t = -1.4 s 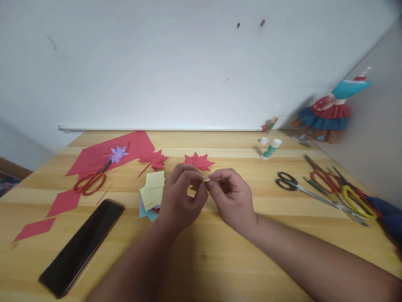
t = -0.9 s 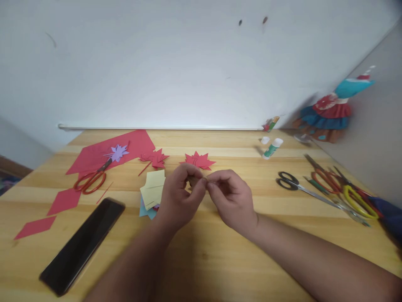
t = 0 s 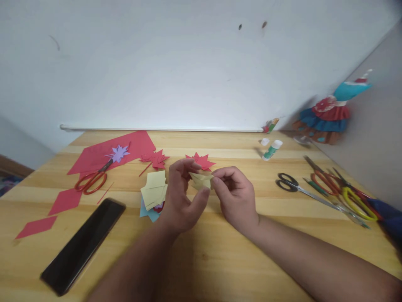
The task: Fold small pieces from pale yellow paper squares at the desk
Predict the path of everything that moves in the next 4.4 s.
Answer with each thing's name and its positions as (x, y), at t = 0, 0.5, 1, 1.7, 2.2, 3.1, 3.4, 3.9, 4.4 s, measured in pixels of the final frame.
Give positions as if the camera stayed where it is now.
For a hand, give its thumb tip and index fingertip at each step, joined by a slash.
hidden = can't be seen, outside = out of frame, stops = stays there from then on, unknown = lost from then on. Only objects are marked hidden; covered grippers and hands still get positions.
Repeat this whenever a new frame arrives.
small folded pale yellow paper: (202, 180) (203, 172) (202, 172) (205, 174) (201, 175) (202, 173) (202, 172) (202, 174) (199, 174)
left hand: (205, 187)/(195, 165) (205, 176)/(194, 165) (202, 170)/(201, 181) (203, 172)/(201, 183) (198, 171)/(202, 183) (199, 169)/(198, 179) (200, 171)/(198, 181) (204, 173)/(196, 170) (198, 177)/(188, 163)
right hand: (213, 177)/(215, 180) (212, 177)/(216, 177) (210, 180)/(210, 182) (212, 175)/(215, 179) (210, 184)/(205, 182) (207, 177)/(210, 183) (205, 176)/(207, 182) (211, 183)/(205, 180) (208, 186)/(203, 182)

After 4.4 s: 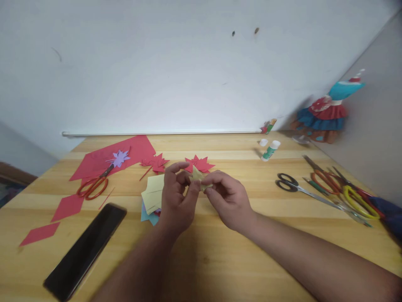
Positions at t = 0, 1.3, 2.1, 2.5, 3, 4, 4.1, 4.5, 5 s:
small folded pale yellow paper: (198, 177) (203, 176) (205, 173) (205, 177) (204, 176) (198, 175) (198, 174) stops
left hand: (197, 180)/(187, 166) (200, 178)/(196, 181) (208, 182)/(204, 189) (204, 184)/(202, 191) (201, 179)/(199, 188) (201, 177)/(197, 183) (200, 176)/(195, 183) (202, 175)/(197, 182) (203, 174)/(201, 180)
right hand: (207, 189)/(202, 185) (202, 181)/(208, 184) (208, 178)/(214, 174) (208, 181)/(216, 178) (203, 189)/(202, 191) (203, 193)/(200, 189) (201, 193)/(199, 188) (202, 188)/(202, 183) (204, 184)/(206, 182)

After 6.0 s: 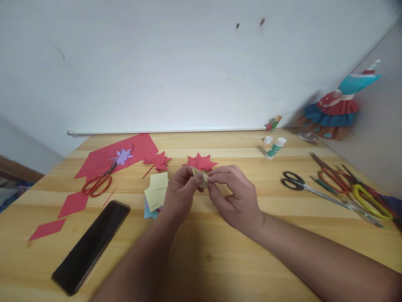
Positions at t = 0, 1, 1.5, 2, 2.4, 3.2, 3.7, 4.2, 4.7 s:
small folded pale yellow paper: (202, 175) (206, 182) (209, 182) (204, 170) (210, 174) (208, 181) (207, 184) (208, 186) (202, 192)
left hand: (203, 173)/(199, 181) (205, 177)/(202, 181) (207, 174)/(202, 181) (208, 175)/(203, 185) (209, 180)/(210, 183) (199, 185)/(201, 193) (199, 182)/(202, 185) (201, 185)/(203, 189) (198, 182)/(195, 178)
right hand: (212, 183)/(209, 184) (213, 180)/(209, 180) (217, 176)/(213, 175) (214, 171)/(218, 168) (209, 176)/(211, 178) (209, 184)/(209, 189) (212, 185)/(209, 184) (213, 185)/(209, 183) (213, 188)/(207, 190)

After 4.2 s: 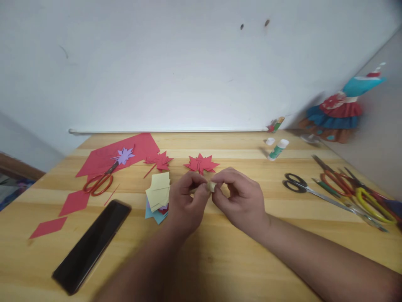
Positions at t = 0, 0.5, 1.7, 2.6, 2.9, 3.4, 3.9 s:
small folded pale yellow paper: (211, 186) (204, 193) (199, 204) (199, 204) (199, 202) (204, 178) (204, 178)
left hand: (204, 185)/(205, 190) (201, 183)/(198, 178) (199, 192)/(197, 179) (198, 191)/(195, 178) (199, 190)/(199, 175) (196, 174)/(200, 179) (202, 184)/(199, 187)
right hand: (215, 186)/(212, 183) (216, 188)/(210, 191) (205, 195)/(208, 200) (203, 203)/(205, 201) (202, 203)/(205, 197) (211, 186)/(213, 184) (210, 188)/(212, 188)

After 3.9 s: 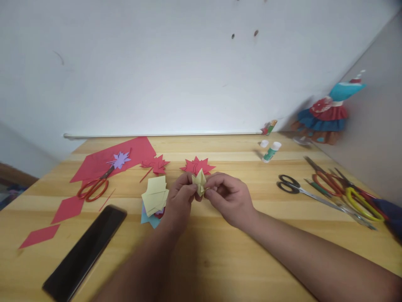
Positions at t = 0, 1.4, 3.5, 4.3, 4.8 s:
right hand: (206, 191)/(207, 192) (203, 193)/(204, 195) (198, 195)/(196, 196) (201, 198)/(196, 199) (201, 200)/(200, 199)

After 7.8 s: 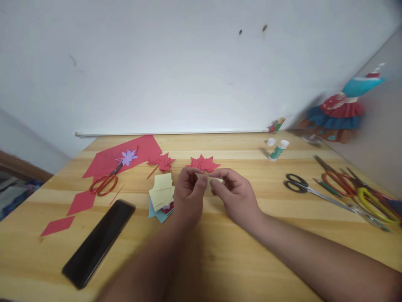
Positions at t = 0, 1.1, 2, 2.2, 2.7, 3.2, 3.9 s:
left hand: (207, 175)/(201, 177) (205, 180)/(202, 172) (201, 179)/(206, 174) (204, 180)/(208, 174) (207, 186)/(215, 182) (206, 185)/(208, 183) (209, 180)/(209, 181)
right hand: (209, 181)/(209, 178) (211, 181)/(212, 175) (207, 179)/(206, 185) (210, 180)/(207, 187) (212, 185)/(208, 186) (213, 183)/(212, 181) (214, 181)/(215, 179)

